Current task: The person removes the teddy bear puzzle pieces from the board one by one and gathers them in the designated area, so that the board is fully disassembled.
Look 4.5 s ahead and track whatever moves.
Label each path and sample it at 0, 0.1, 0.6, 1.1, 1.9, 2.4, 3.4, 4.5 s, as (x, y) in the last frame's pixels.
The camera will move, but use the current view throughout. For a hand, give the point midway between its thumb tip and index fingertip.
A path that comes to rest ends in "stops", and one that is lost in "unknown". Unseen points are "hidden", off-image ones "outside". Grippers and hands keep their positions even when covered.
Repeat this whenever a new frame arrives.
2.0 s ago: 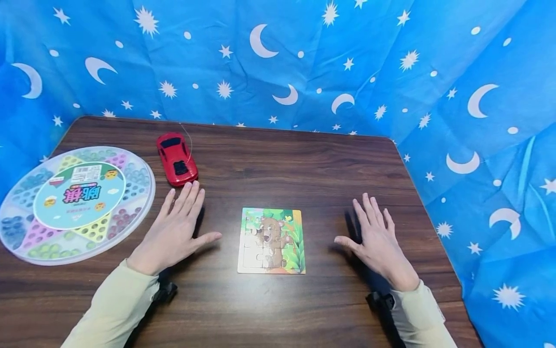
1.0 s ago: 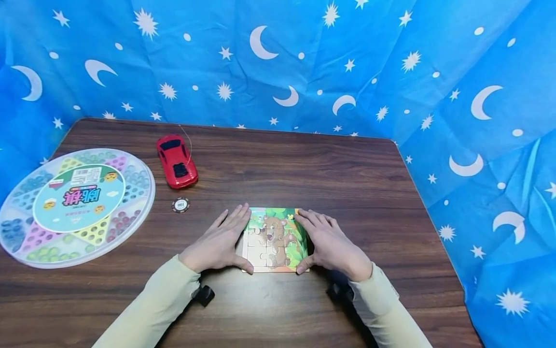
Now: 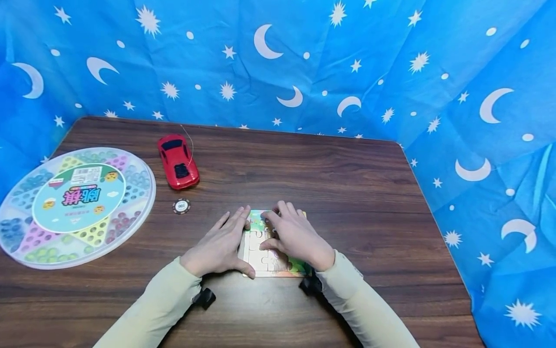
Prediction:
green and sky-blue corner puzzle piece: (257, 222) (257, 222) (257, 222) (257, 221) (258, 221) (262, 218) (336, 224) (336, 224)
right hand: (265, 231) (264, 231) (264, 234) (264, 232) (263, 226) (270, 215) (341, 218) (334, 212)

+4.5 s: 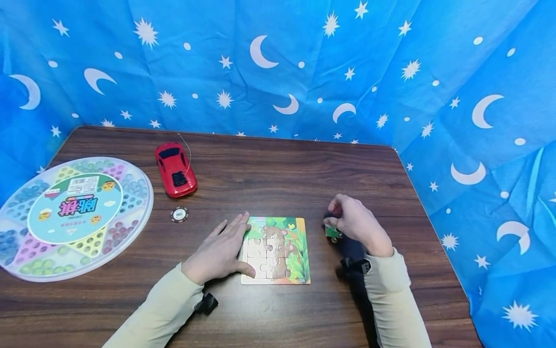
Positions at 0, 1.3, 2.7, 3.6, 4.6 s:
green and brown bear-head puzzle piece: (275, 229) (275, 229) (275, 228) (266, 231) (359, 229)
right hand: (331, 217) (281, 237) (283, 233) (274, 232) (366, 226)

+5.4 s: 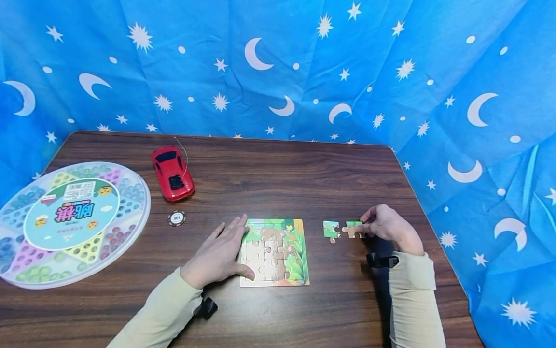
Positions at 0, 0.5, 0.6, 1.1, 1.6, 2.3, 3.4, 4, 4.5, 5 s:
green corner puzzle piece with yellow flower: (293, 231) (293, 231) (293, 231) (293, 231) (293, 231) (293, 231) (292, 231) (291, 232) (353, 218) (380, 228)
right hand: (364, 226) (364, 227) (364, 227) (359, 217) (312, 221) (295, 237) (295, 234) (293, 232) (355, 211) (384, 221)

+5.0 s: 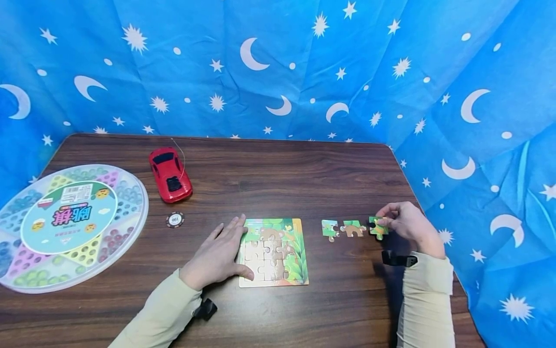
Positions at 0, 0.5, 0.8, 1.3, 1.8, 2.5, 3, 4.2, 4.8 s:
right hand: (381, 219) (378, 221) (378, 221) (379, 221) (378, 218) (273, 237) (261, 250) (262, 251) (264, 247)

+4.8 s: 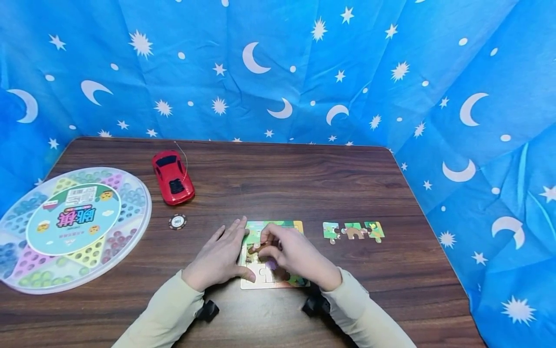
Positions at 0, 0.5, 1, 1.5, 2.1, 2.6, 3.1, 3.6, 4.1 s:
brown and green edge puzzle piece: (255, 249) (333, 245) (335, 253) stops
right hand: (267, 248) (339, 241) (344, 248) (345, 249) (346, 249) (332, 242) (287, 253) (279, 251) (278, 253)

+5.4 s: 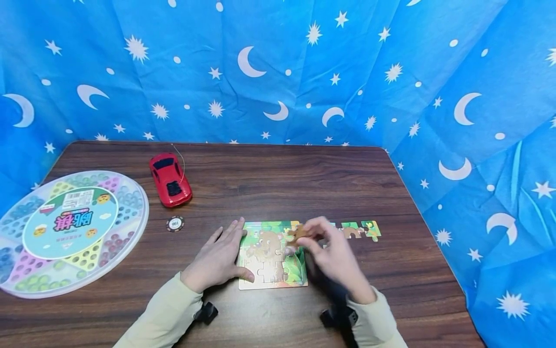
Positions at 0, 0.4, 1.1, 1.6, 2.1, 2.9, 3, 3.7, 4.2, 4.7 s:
brown bear-body puzzle piece: (297, 237) (356, 243) (358, 253) (356, 254) (355, 253) hidden hidden (356, 253) stops
right hand: (305, 237) (360, 237) (364, 249) (362, 248) (363, 249) (338, 235) (329, 237) (296, 251) stops

